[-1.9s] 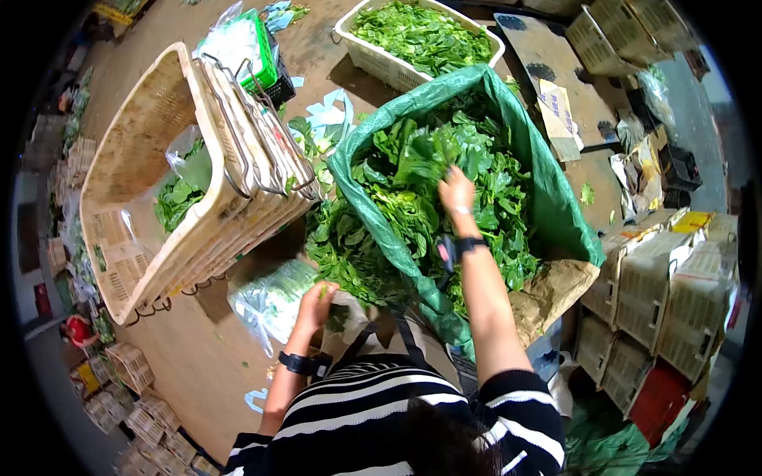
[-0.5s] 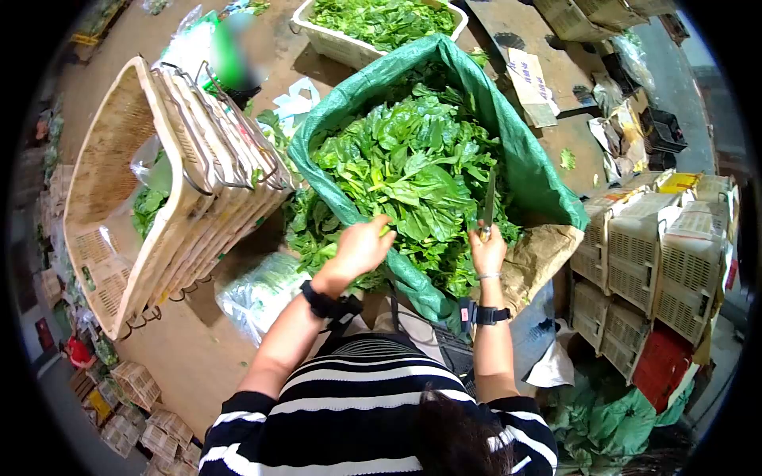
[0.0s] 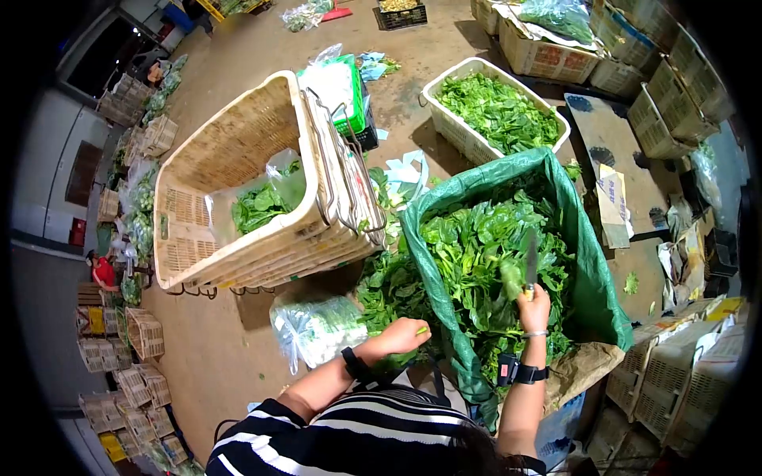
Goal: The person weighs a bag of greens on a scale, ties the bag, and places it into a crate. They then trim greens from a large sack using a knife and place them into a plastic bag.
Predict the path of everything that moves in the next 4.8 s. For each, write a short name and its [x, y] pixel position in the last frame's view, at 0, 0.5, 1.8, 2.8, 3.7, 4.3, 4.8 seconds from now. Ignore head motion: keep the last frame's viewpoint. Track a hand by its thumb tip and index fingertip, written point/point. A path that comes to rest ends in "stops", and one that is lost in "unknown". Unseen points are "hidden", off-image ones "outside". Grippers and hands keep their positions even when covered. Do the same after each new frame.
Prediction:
knife with yellow handle: [531, 262] [568, 275] [491, 257] [401, 286] [502, 246] [521, 252] [474, 262]
bunch of leafy greens: [411, 347] [453, 312] [393, 338] [362, 312] [354, 330] [357, 311] [377, 307]
left hand: [432, 332]/[429, 328] [480, 287]/[478, 284] [420, 310]/[417, 304] [399, 306]/[393, 305] [371, 303]/[363, 302] [369, 296]/[365, 293] [421, 308]/[419, 301]
right hand: [517, 289]/[519, 285] [555, 294]/[551, 295] [459, 286]/[468, 284] [416, 314]/[424, 312] [507, 250]/[511, 243] [490, 271]/[497, 279] [445, 285]/[454, 292]

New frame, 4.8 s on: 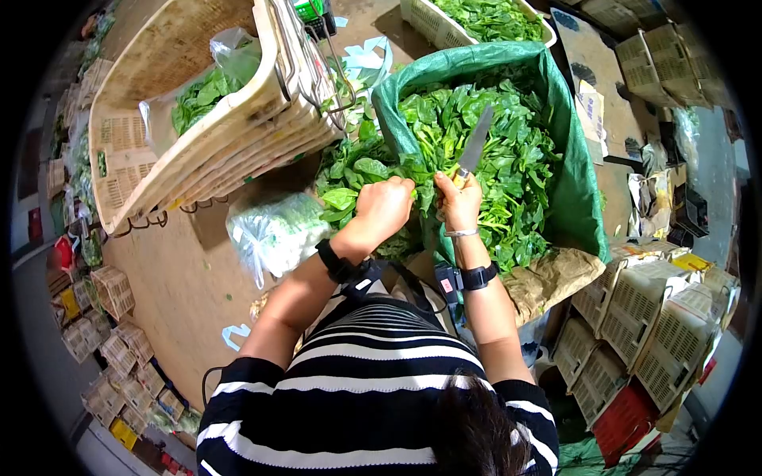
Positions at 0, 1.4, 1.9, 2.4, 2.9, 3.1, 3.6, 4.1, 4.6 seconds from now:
knife with yellow handle: [474, 145] [433, 115] [549, 114] [530, 141] [557, 166] [588, 186] [534, 163] [428, 154] [518, 178]
bunch of leafy greens: [355, 200] [312, 231] [331, 229] [341, 232] [387, 231] [398, 229] [357, 218] [332, 220] [341, 232]
leafy green sprig: hidden hidden [513, 137] [472, 180] [494, 176] [541, 179] [479, 188] [381, 213] hidden
left hand: [409, 199]/[407, 191] [335, 211]/[325, 207] [344, 194]/[344, 189] [370, 198]/[364, 192] [423, 199]/[419, 189] [429, 198]/[425, 189] [386, 182]/[376, 175] [363, 197]/[355, 192] [363, 209]/[353, 203]
right hand: [438, 171]/[449, 179] [438, 144]/[446, 137] [519, 145]/[527, 141] [508, 168]/[506, 156] [528, 181]/[531, 177] [571, 184]/[563, 175] [520, 171]/[508, 165] [435, 184]/[444, 182] [493, 205]/[501, 203]

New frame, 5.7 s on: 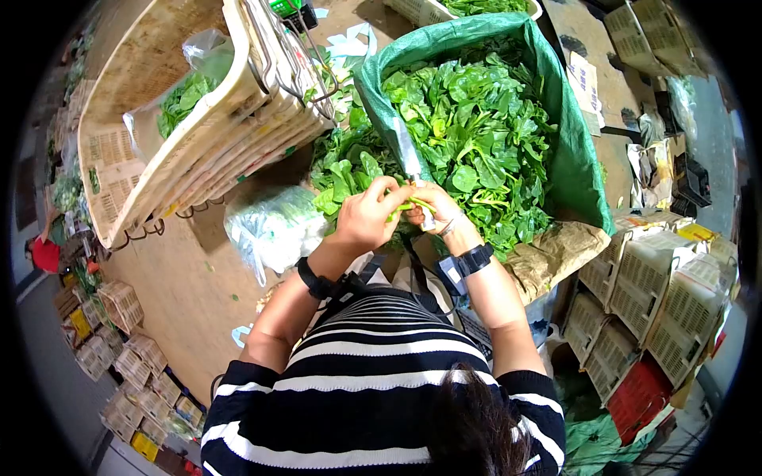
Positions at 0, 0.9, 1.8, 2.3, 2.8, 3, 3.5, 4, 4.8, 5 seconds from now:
knife with yellow handle: [408, 155] [405, 170] [393, 197] [368, 156] [438, 139] [514, 109] [514, 114] [575, 124] [544, 197] [543, 146]
bunch of leafy greens: [355, 196] [359, 218] [302, 223] [157, 121] [222, 87] [187, 91] stops
left hand: [398, 209]/[405, 191] [368, 186]/[361, 180] [298, 194]/[292, 190] [151, 96]/[155, 86] [245, 52]/[243, 43] [184, 43]/[184, 51] [473, 86]/[439, 69] [493, 58]/[485, 56] [447, 169]/[455, 155] [444, 168]/[450, 152]
right hand: [407, 186]/[406, 189] [411, 189]/[420, 185] [402, 226]/[410, 212] [370, 192]/[375, 179] [421, 166]/[436, 163] [486, 127]/[502, 130] [485, 121]/[508, 126] [538, 132]/[552, 123] [524, 209]/[527, 206] [520, 161]/[526, 167]

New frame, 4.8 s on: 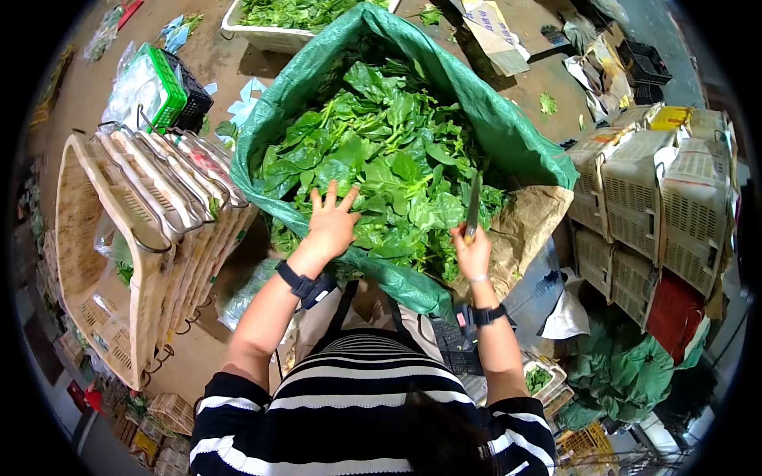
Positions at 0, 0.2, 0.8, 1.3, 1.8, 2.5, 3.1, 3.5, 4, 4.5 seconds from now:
knife with yellow handle: [473, 206] [450, 148] [432, 185] [480, 199] [415, 231] [348, 247] [415, 188] [381, 241] [335, 247] [334, 263]
bunch of leafy greens: hidden hidden hidden hidden hidden hidden [389, 234] [365, 287] [317, 288] [284, 302]
leafy green sprig: hidden hidden [401, 192] [414, 194] [353, 247] [287, 301] hidden hidden hidden hidden
left hand: [354, 236]/[358, 216] [347, 242]/[347, 221] [325, 245]/[322, 234] [345, 253]/[344, 241] [356, 309]/[363, 303] [326, 299]/[326, 293] [323, 286]/[320, 281] [327, 315]/[324, 310] [306, 285]/[301, 284] [279, 285]/[275, 283]
right hand: [454, 231]/[457, 226] [431, 179]/[443, 180] [436, 217]/[434, 209] [455, 234]/[459, 232] [409, 282]/[414, 269] [365, 279]/[368, 276] [402, 231]/[409, 228] [382, 287]/[383, 277] [347, 276]/[357, 269] [351, 282]/[360, 275]

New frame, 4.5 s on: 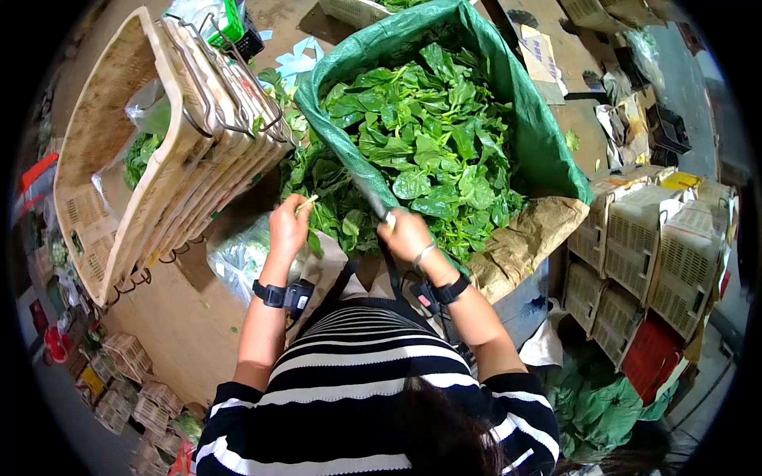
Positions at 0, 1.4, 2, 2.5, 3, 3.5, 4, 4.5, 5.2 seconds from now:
knife with yellow handle: [373, 200] [432, 208] [364, 208] [381, 225] [459, 109] [475, 146] [432, 157] [356, 192] [418, 142]
bunch of leafy greens: [310, 226] [394, 237] [340, 244] [301, 243] [313, 259] [323, 231] [363, 240] [348, 230] [302, 245]
left hand: [311, 205]/[306, 203] [421, 208]/[419, 211] [351, 221]/[342, 216] [315, 222]/[306, 218] [303, 226]/[308, 227] [325, 209]/[325, 202] [371, 223]/[366, 214] [347, 211]/[338, 210] [312, 225]/[302, 207]
right hand: [385, 223]/[394, 219] [417, 250]/[415, 233] [382, 223]/[388, 216] [403, 240]/[413, 234] [451, 138]/[463, 128] [446, 189]/[448, 173] [402, 199]/[406, 187] [377, 222]/[386, 216] [415, 182]/[427, 175]

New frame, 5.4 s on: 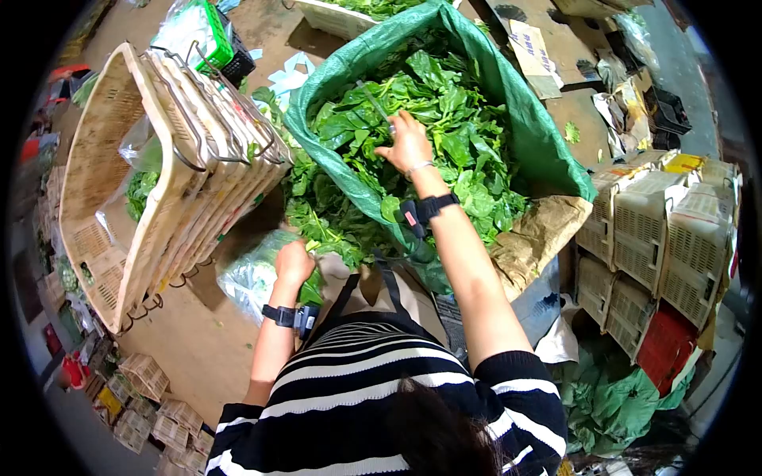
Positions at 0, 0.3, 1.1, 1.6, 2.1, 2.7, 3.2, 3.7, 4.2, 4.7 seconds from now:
knife with yellow handle: [376, 107] [441, 114] [481, 197] [469, 154] [452, 138] [394, 184] [516, 173] [543, 209] [501, 191] [506, 190]
bunch of leafy greens: [310, 276] [304, 271] [333, 259] [336, 264] [325, 267] [310, 256] [329, 262] [337, 247] [327, 256] [342, 252]
leafy green sprig: hidden hidden hidden hidden [441, 189] [368, 208] hidden hidden hidden hidden
left hand: [308, 253]/[306, 242] [300, 252]/[301, 245] [337, 239]/[336, 241] [340, 247]/[331, 248] [333, 240]/[323, 246] [312, 230]/[306, 235] [333, 241]/[327, 239] [343, 223]/[335, 226] [336, 226]/[328, 231] [349, 230]/[343, 229]
right hand: [384, 147]/[396, 123] [430, 140]/[438, 131] [494, 226]/[495, 216] [460, 186]/[470, 179] [441, 187]/[434, 169] [402, 217]/[419, 206] [498, 200]/[506, 194] [504, 237]/[515, 226] [472, 204]/[482, 210] [474, 207]/[483, 209]

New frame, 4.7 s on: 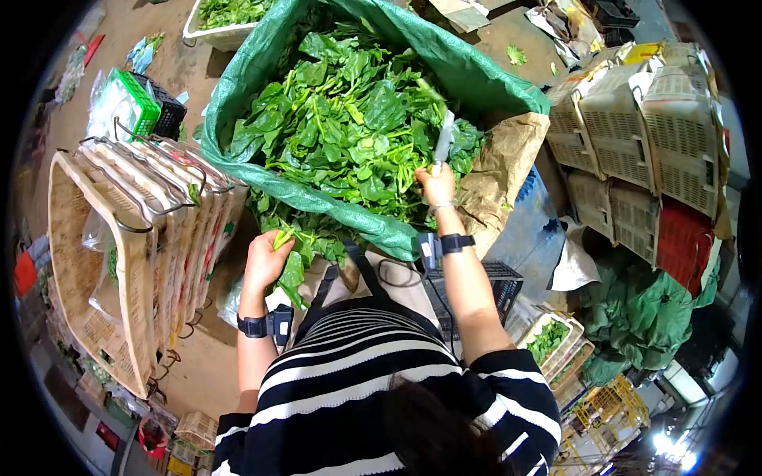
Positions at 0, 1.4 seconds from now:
knife with yellow handle: [443, 140] [358, 193]
left hand: [290, 242]/[285, 243] [331, 280]/[337, 253]
right hand: [415, 170]/[426, 168] [366, 247]/[368, 232]

